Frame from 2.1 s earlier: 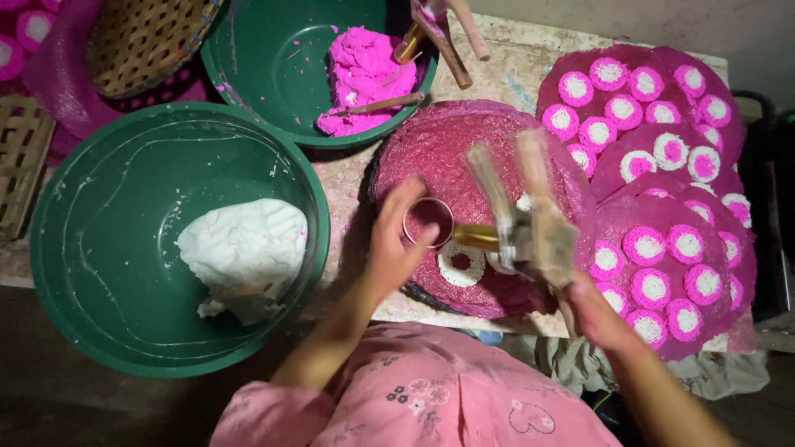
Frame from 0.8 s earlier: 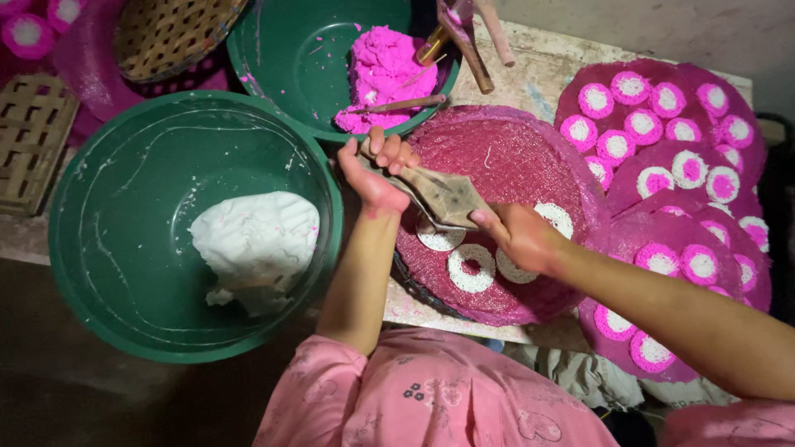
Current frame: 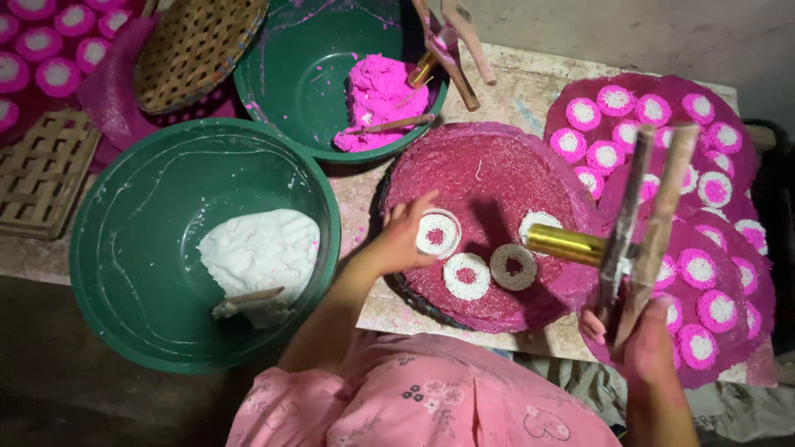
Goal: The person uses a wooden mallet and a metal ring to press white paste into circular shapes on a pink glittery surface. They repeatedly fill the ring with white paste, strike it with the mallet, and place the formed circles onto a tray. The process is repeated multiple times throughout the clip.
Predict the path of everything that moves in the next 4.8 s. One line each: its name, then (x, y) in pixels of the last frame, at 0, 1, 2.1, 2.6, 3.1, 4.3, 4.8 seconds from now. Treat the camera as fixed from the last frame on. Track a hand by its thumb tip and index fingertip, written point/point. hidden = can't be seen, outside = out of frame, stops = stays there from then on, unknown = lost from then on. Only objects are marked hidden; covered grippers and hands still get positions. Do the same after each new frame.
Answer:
wooden dough press with brass nozzle: (627, 255) (253, 243) (308, 316) (172, 262) (124, 305) (197, 263) (164, 264)
thin metal ring: (436, 233) (430, 178) stops
flat wooden spatula: (251, 299) (251, 299) (251, 299) (251, 299) hidden (185, 256) (111, 270)
left hand: (439, 259)/(435, 190) (258, 284)/(169, 241) (273, 274)/(282, 265) (188, 295)/(197, 290) (156, 281)/(127, 274) (226, 264)/(201, 238) (186, 269)/(174, 236)
right hand: (675, 294)/(595, 298) (284, 279)/(301, 242) (291, 354)/(319, 318) (236, 195)/(183, 160) (263, 265)/(264, 261) (246, 260)/(245, 247) (219, 236)/(203, 226)

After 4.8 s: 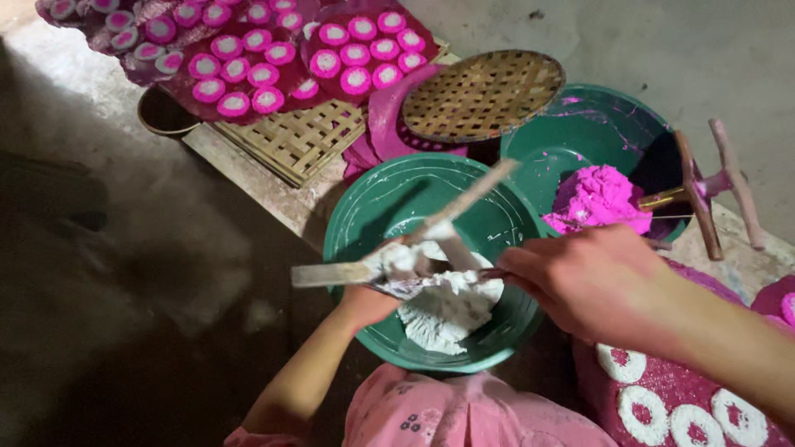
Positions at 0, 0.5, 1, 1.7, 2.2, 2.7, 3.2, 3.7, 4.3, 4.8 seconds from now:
wooden dough press with brass nozzle: (400, 263) (407, 265) (415, 257) (405, 226) (356, 193) (441, 282) (462, 336) (530, 313) outside outside
flat wooden spatula: (460, 271) (447, 280) (446, 269) (452, 213) (431, 296) hidden hidden hidden (440, 317) (440, 317)
round tray with pink mesh: (677, 360) (677, 360) (677, 360) (677, 360) (677, 360) (677, 360) (677, 360) (677, 360) (674, 379) (674, 379)
left hand: (418, 277)/(414, 245) (425, 279)/(423, 244) (419, 265)/(415, 225) (421, 229)/(412, 195) (381, 206)/(380, 193) (447, 300)/(458, 279) (442, 284)/(469, 288) (505, 309)/(512, 268) (611, 293)/(607, 270) (586, 397)/(571, 339)
right hand: (526, 282)/(504, 265) (492, 299)/(482, 285) (486, 293)/(476, 276) (482, 256)/(474, 235) (461, 320)/(439, 286) (528, 294)/(519, 228) (491, 357)/(490, 312) (578, 422)/(548, 352) outside outside

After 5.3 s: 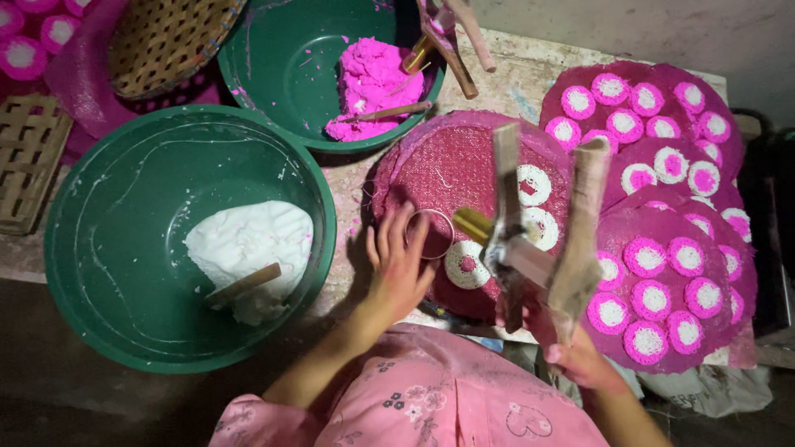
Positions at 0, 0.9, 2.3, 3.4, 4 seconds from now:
wooden dough press with brass nozzle: (532, 258) (466, 207) (549, 232) (613, 274) (519, 201)
thin metal ring: (429, 233) (425, 235) (428, 232) (500, 223) (495, 225)
left hand: (437, 260)/(426, 215) (357, 153)/(372, 142) (431, 218)/(421, 169) (522, 215)/(513, 163) (431, 131)/(449, 141)
right hand: (555, 350)/(512, 290) (516, 212)/(501, 253) (602, 258)/(570, 278) (640, 305)/(591, 302) (561, 210)/(562, 260)

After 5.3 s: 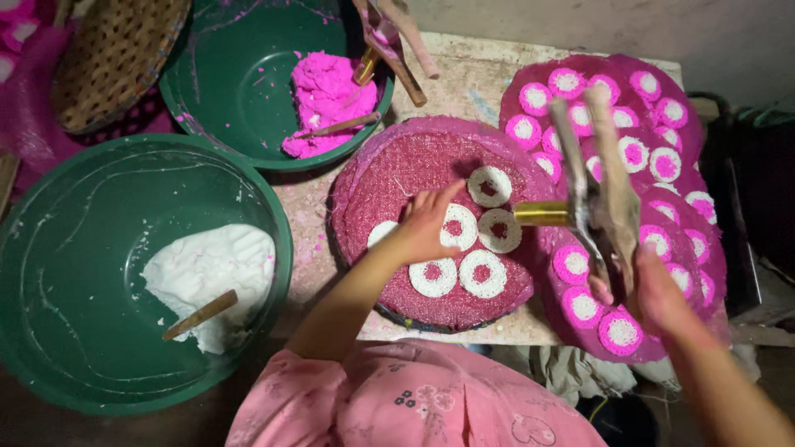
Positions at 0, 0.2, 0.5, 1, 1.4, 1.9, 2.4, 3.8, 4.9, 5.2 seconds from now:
wooden dough press with brass nozzle: (602, 214) (619, 241) (627, 258) (567, 232) (571, 248) (478, 253) (297, 401) (8, 336) (113, 306) (75, 310)
thin metal ring: (453, 228) (456, 228) (396, 186) (390, 220) (412, 232) (431, 234) (422, 232) stops
flat wooden spatula: (200, 315) (200, 315) (200, 315) (200, 315) (200, 315) (200, 315) (200, 315) hidden hidden (70, 309)
round tray with pink mesh: (441, 223) (441, 223) (441, 223) (448, 223) (441, 207) stops
left hand: (460, 249)/(459, 180) (461, 254)/(463, 178) (405, 196)/(377, 140) (378, 251)/(355, 206) (412, 264)/(409, 196) (432, 280)/(433, 218) (270, 409)/(279, 391) (44, 318)/outside (154, 314)/(95, 275) (118, 302)/(66, 268)
right hand: (648, 241)/(595, 261) (665, 279)/(588, 282) (668, 301)/(587, 302) (606, 268)/(538, 274) (607, 282)/(544, 282) (503, 316)/(489, 292) (330, 436)/(325, 378) (199, 293)/(192, 283) (138, 316)/(125, 304) (129, 291)/(94, 279)

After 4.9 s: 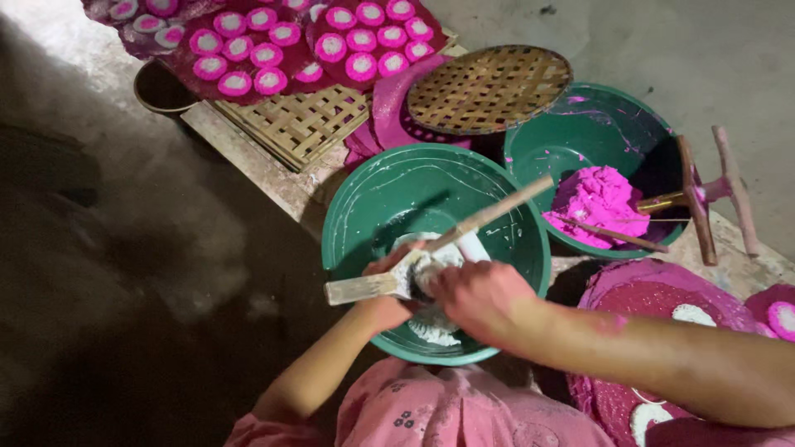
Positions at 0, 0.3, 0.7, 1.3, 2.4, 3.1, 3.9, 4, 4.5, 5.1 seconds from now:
wooden dough press with brass nozzle: (416, 271) (395, 257) (396, 247) (403, 219) (436, 322) (556, 347) outside outside (738, 439) (688, 387)
thin metal ring: (649, 378) (649, 378) (649, 378) (649, 378) (649, 378) (649, 378) (632, 378) stops
flat wooden spatula: hidden (455, 270) (443, 260) (449, 217) hidden hidden (429, 296) stops
left hand: (433, 294)/(425, 243) (420, 270)/(413, 228) (416, 254)/(408, 215) (414, 225)/(399, 193) (428, 324)/(428, 295) (548, 347)/(565, 296) (605, 388)/(611, 386) (602, 394)/(615, 388) (678, 318)/(713, 316) (608, 284)/(622, 289)
right hand: (459, 297)/(452, 282) (514, 289)/(490, 263) (489, 280)/(480, 260) (475, 261)/(467, 238) (499, 359)/(482, 343) outside/(561, 377) outside outside outside (731, 420)/outside

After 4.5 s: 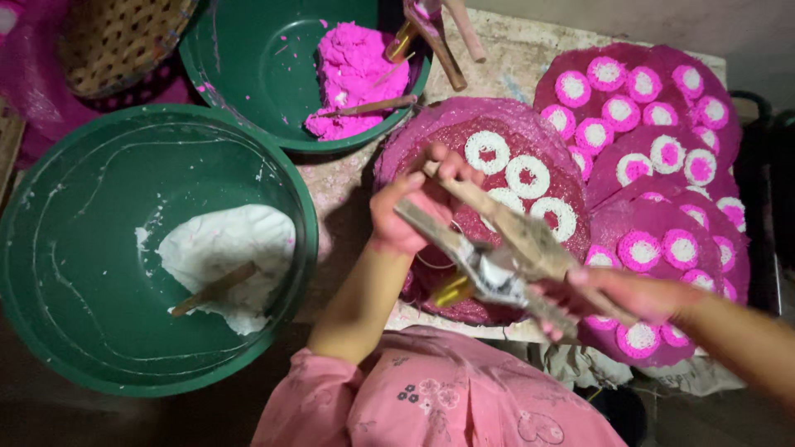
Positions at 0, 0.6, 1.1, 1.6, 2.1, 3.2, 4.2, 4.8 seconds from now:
wooden dough press with brass nozzle: (509, 258) (475, 225) (453, 210) (571, 221) (644, 260) (626, 271) (475, 214) (461, 205)
thin metal ring: (437, 245) (437, 245) (437, 245) (439, 241) (448, 196) (459, 223) (458, 231) (458, 231)
left hand: (403, 183)/(436, 158) (370, 165)/(385, 161) (353, 134)/(370, 143) (444, 231)/(443, 178) (446, 218)/(436, 146) (452, 259)/(434, 196) (386, 149)/(399, 160) (378, 134)/(389, 150)
right hand: (570, 272)/(524, 298) (512, 235)/(530, 286) (488, 231)/(497, 260) (624, 252)/(585, 274) (698, 321)/(593, 294) (669, 332)/(569, 301) (509, 226)/(537, 261) (490, 222)/(503, 233)

